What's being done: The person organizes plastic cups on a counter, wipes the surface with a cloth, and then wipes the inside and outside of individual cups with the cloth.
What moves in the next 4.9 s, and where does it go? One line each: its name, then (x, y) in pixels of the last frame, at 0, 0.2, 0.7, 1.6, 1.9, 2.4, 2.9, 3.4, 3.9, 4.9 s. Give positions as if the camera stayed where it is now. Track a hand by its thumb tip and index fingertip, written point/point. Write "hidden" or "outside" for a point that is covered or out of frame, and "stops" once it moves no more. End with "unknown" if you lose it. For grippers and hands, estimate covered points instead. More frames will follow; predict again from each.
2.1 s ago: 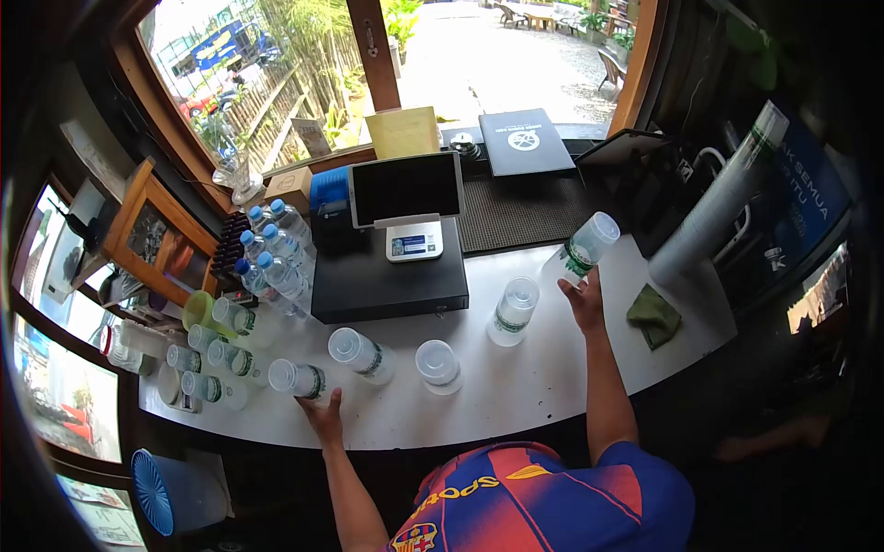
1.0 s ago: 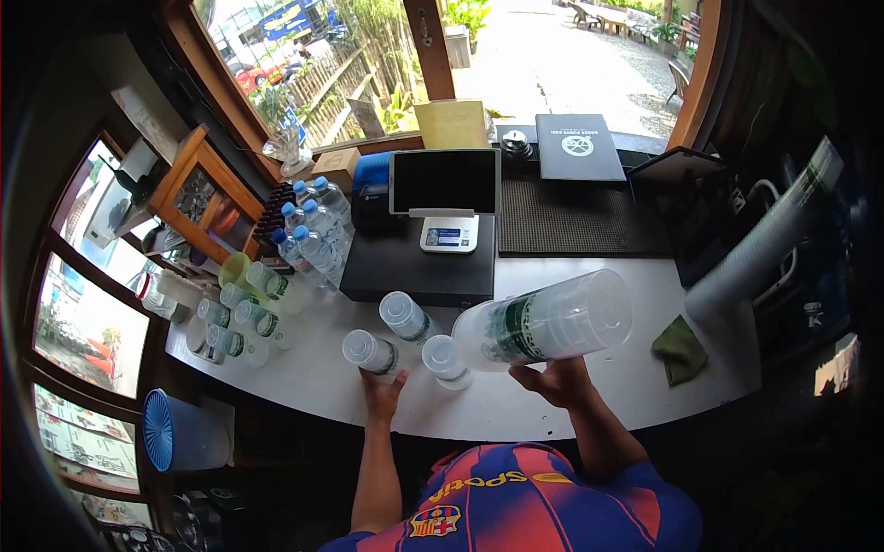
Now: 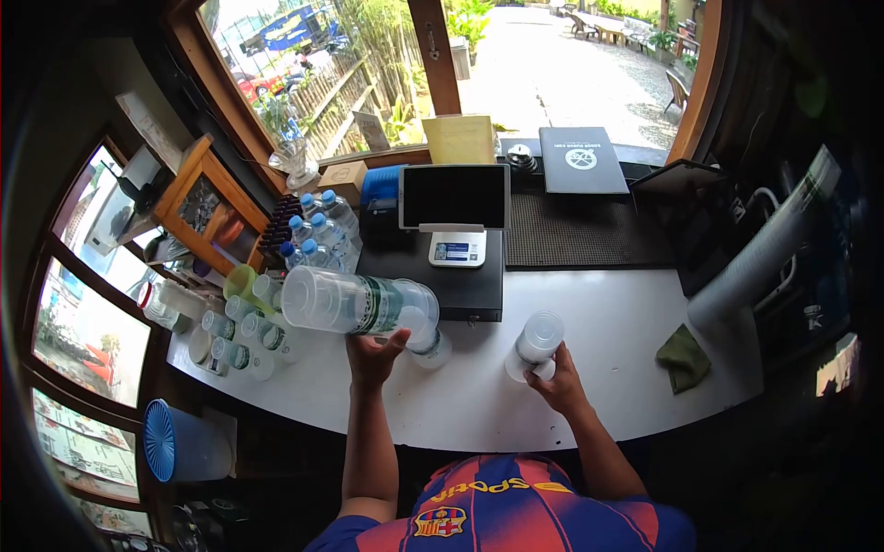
stack of clear plastic cups with green logo: (537, 342) (537, 342) (532, 332) (500, 334) stops
stack of clear plastic cups with green logo: (356, 304) (382, 294) (440, 339) (444, 348) stops
clear plastic lid: hidden hidden hidden hidden hidden (145, 283) (133, 280) (108, 314) (201, 341) (147, 343)
left hand: (409, 332)/(372, 290) (425, 331)/(384, 291) (466, 364)/(434, 332) (162, 312)/(163, 307) (164, 292)/(158, 284) (159, 289)/(157, 288) (137, 290)/(139, 283) (169, 333)/(179, 327) (177, 224)/(177, 215) (212, 367)/(223, 361)
right hand: (527, 375)/(545, 333) (527, 376)/(546, 332) (526, 367)/(540, 323) (494, 389)/(537, 389) (504, 429)/(530, 428) (440, 449)/(450, 449) (294, 408)/(303, 413) (167, 320)/(175, 315) (275, 348)/(285, 341) (223, 369)/(223, 355)

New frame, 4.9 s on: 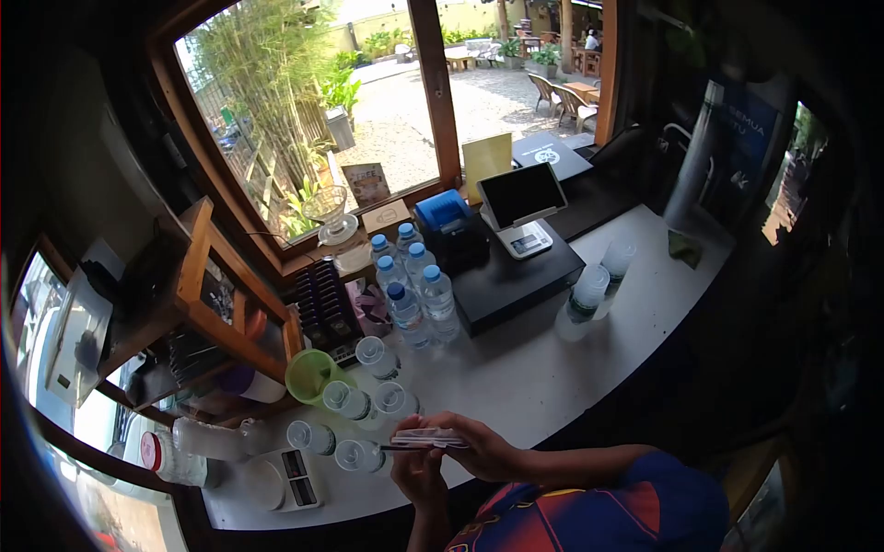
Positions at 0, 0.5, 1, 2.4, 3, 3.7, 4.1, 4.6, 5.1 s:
clear plastic cup with green logo: (359, 455) (359, 455) (359, 455) (359, 455) (359, 455) (356, 476) (344, 469) (362, 457) (382, 399)
clear plastic cup with green logo: (396, 402) (396, 402) (396, 402) (396, 402) (396, 402) (391, 411) (366, 335) (445, 349) (445, 349)
green cloth: (684, 248) (684, 248) (686, 244) (629, 288) stops
clear plastic lid: (421, 437) (697, 305) (706, 247) (703, 241) stops
black straw: (414, 447) (669, 303) (692, 245) (683, 251) (690, 257) stops
left hand: (433, 446)/(429, 437) (652, 359)/(646, 337) (704, 271)/(704, 250) (654, 310)/(650, 299) (473, 420)/(449, 436) (377, 469)/(335, 480) (365, 465)/(323, 471) (391, 460)/(340, 451) (344, 444)/(297, 466)
right hand: (435, 445)/(427, 427) (691, 315)/(691, 308) (708, 257)/(710, 248) (695, 248)/(697, 238) (633, 288)/(642, 258) (403, 432)/(392, 388) (370, 360)/(371, 315) (444, 377)/(455, 325) (394, 438)/(384, 378)

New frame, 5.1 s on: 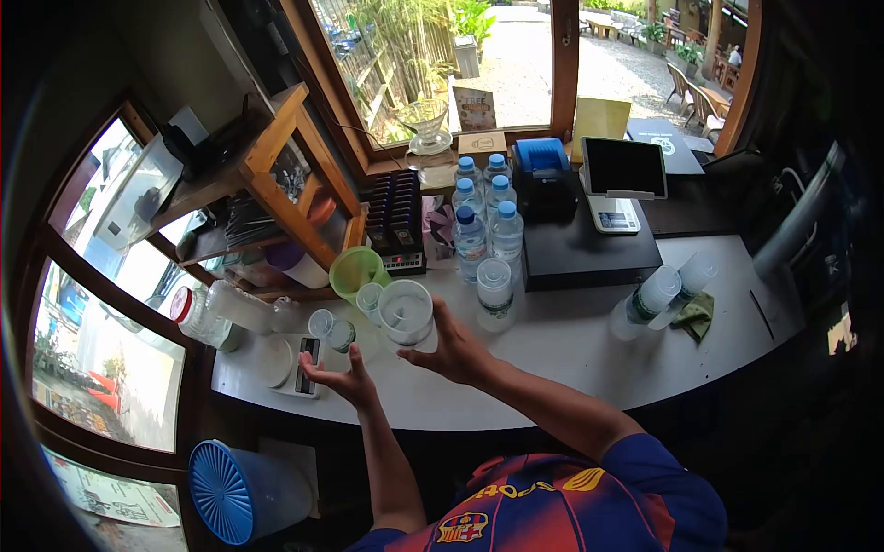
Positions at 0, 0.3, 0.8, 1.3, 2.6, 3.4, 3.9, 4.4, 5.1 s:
stack of clear plastic cups with green logo: (688, 283) (688, 283) (688, 283) (688, 283) (688, 283) (679, 281) (720, 278) (684, 303) (651, 286)
clear plastic cup with green logo: (407, 315) (366, 300) (537, 340) (561, 296) (600, 338) (610, 339) stops
clear plastic cup with green logo: (331, 330) (334, 333) (388, 353) (497, 355) (489, 326) (495, 300) stops
left hand: (356, 346)/(305, 352) (369, 350)/(336, 344) (425, 375)/(387, 353) (515, 386)/(493, 353) (526, 343)/(478, 315) (527, 323)/(486, 298) stops
right hand: (401, 357)/(417, 294) (377, 338)/(384, 290) (522, 366)/(551, 327) (554, 368)/(584, 332) (593, 370)/(616, 330) (653, 315)/(685, 285) (689, 303)/(702, 284) (658, 329)/(683, 313) (632, 325)/(651, 289)

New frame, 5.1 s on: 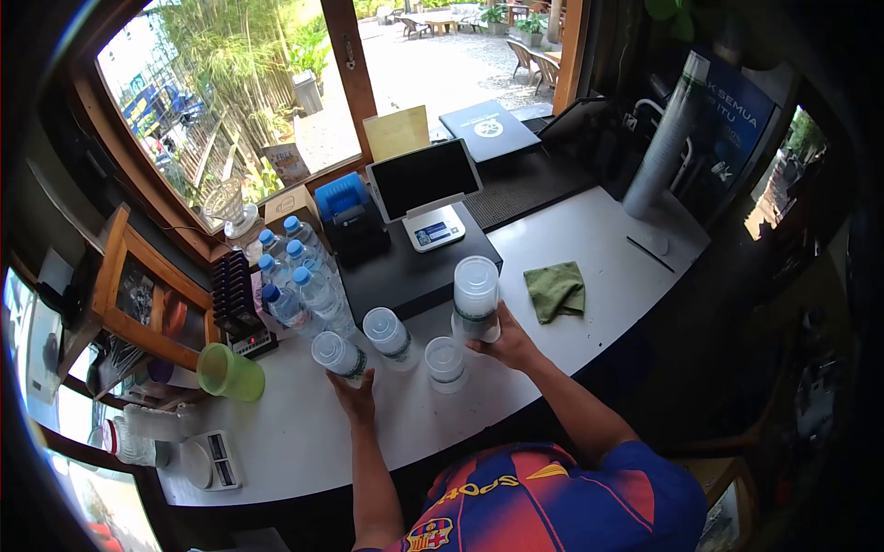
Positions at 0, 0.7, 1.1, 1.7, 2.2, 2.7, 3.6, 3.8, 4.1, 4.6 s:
stack of clear plastic cups with green logo: (477, 295) (532, 286) (478, 327) (519, 311) (542, 238) (444, 317) (622, 265) (644, 251) (594, 213) (561, 161)
clear plastic cup with green logo: (338, 355) (342, 355) (342, 357) (348, 296) (407, 335) hidden hidden hidden hidden hidden
left hand: (372, 368)/(328, 359) (373, 367)/(331, 356) (372, 369)/(332, 358) (385, 326)/(337, 297) (431, 365)/(401, 332) (450, 384)/(418, 346) (590, 276)/(543, 261) (579, 275)/(548, 260) (565, 273)/(527, 245) (543, 258)/(507, 245)
right hand: (468, 342)/(483, 296) (482, 365)/(484, 305) (459, 372)/(471, 329) (498, 348)/(503, 322) (507, 293)/(499, 251) (442, 364)/(449, 311) (651, 269)/(639, 263) (681, 247)/(682, 237) (631, 207)/(646, 173) (551, 188)/(581, 136)

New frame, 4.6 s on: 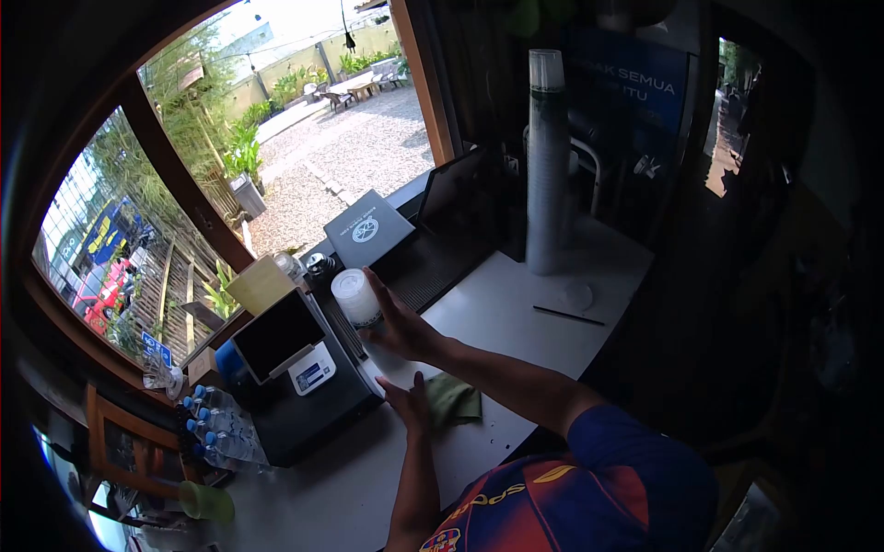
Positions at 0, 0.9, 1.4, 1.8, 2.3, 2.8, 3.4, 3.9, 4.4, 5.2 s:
stack of clear plastic cups with green logo: (360, 305) (352, 326) stops
green cloth: (453, 400) (453, 400) (453, 400) (466, 396) (455, 354) (395, 454) (296, 520) (289, 522) (286, 515) (296, 528)
left hand: (420, 374)/(380, 370) (451, 412)/(442, 403) (420, 408)/(400, 399) (458, 387)/(447, 376) (427, 418)/(416, 415) (418, 460)/(403, 456) (305, 532)/(287, 515) (308, 532)/(290, 516) (306, 515)/(283, 506) (319, 538)/(295, 524)
right hand: (364, 334)/(372, 267) (380, 358)/(372, 315) (446, 375)/(440, 348) (492, 382)/(484, 367) (452, 368)/(441, 349) (448, 379)/(437, 379) (424, 414)/(422, 409) (426, 415)/(423, 409) (424, 417)/(423, 411) (411, 437)/(412, 431)

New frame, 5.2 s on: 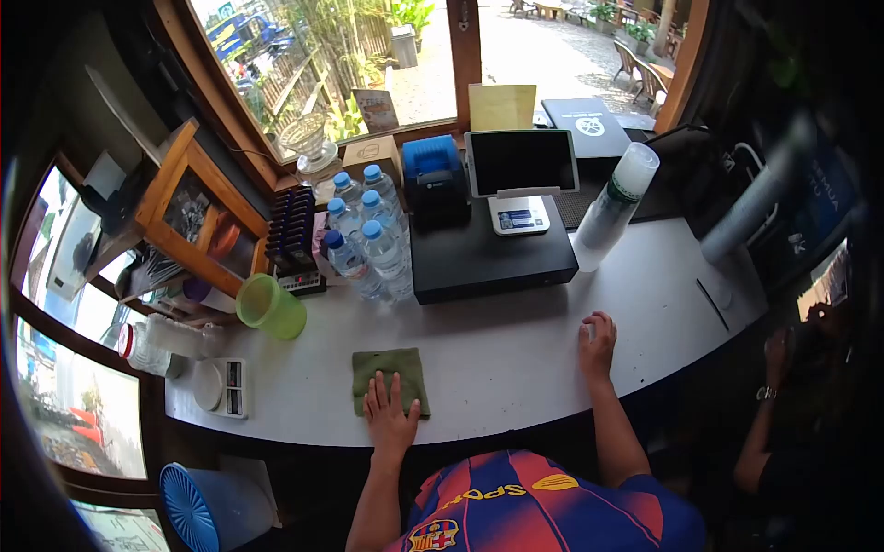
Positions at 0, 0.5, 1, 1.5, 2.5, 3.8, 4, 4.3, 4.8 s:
green cloth: (388, 381) (331, 390) (366, 378) (331, 342) (320, 325) (301, 395) (283, 429) (325, 336) (295, 321)
green plastic measuring jug: (271, 306) (271, 306) (271, 306) (269, 306) (224, 415) (274, 337) stops
left hand: (415, 402)/(395, 376) (347, 412)/(330, 383) (315, 408)/(313, 393) (265, 326)/(243, 315) (218, 433)/(206, 438) (218, 409)/(204, 415) (222, 419)/(209, 422) (183, 424)/(181, 433) (184, 411)/(184, 418)
right hand: (584, 329)/(587, 324) (455, 374)/(461, 366) (374, 401)/(375, 375) (335, 365)/(324, 340) (330, 344)/(324, 320) (322, 411)/(301, 399) (305, 434)/(282, 426) (330, 360)/(327, 334) (301, 343)/(296, 320)

